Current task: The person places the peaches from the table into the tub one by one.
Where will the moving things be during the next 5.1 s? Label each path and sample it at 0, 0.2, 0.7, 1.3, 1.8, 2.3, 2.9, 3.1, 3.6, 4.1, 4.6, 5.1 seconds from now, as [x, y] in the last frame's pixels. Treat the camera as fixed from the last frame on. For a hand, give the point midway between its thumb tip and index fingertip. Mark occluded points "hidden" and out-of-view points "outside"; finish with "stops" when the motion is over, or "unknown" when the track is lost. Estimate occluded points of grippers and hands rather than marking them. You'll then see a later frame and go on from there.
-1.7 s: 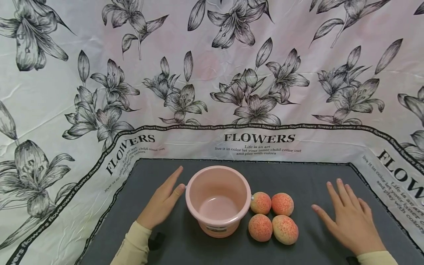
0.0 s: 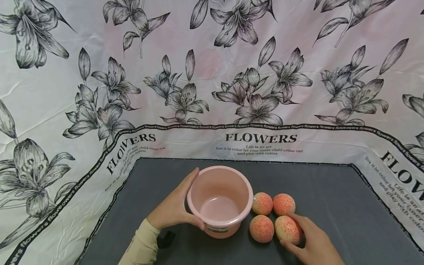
yellow-red peach: [288, 230] [290, 219] [262, 190] [219, 196] [227, 204] stops
red speckled peach: [284, 205] [284, 205] [284, 205] [284, 205] [284, 205] [284, 205] [284, 205] [284, 205] [284, 205] [284, 205] [284, 205] [280, 185]
right hand: [285, 226] [287, 214] [261, 186] [220, 194] [217, 195] [219, 193] [258, 183] [282, 183] [299, 193] [285, 197] [283, 199] [280, 180]

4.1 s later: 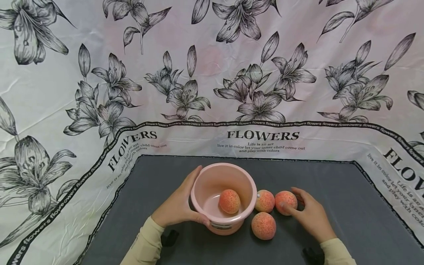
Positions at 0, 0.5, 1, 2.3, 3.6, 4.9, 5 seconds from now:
red speckled peach: [286, 202] [286, 202] [282, 183] [220, 194] [218, 213] stops
right hand: [288, 194] [285, 197] [283, 178] [220, 193] [246, 185] [264, 217] [263, 218]

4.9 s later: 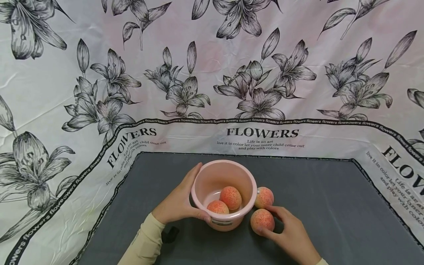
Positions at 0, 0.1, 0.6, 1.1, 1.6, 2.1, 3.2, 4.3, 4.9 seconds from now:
orange speckled peach: [262, 222] [262, 222] [262, 223] [273, 208] [278, 180] [229, 181] [212, 191] stops
right hand: [263, 214] [262, 215] [261, 218] [273, 203] [277, 176] [230, 177] [231, 173] [276, 181] [268, 190]

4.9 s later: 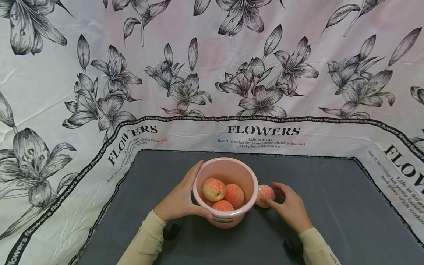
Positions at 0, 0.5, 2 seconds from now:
pink-yellow peach: [265, 196] [265, 195] [250, 168]
right hand: [269, 188] [265, 189] [252, 165]

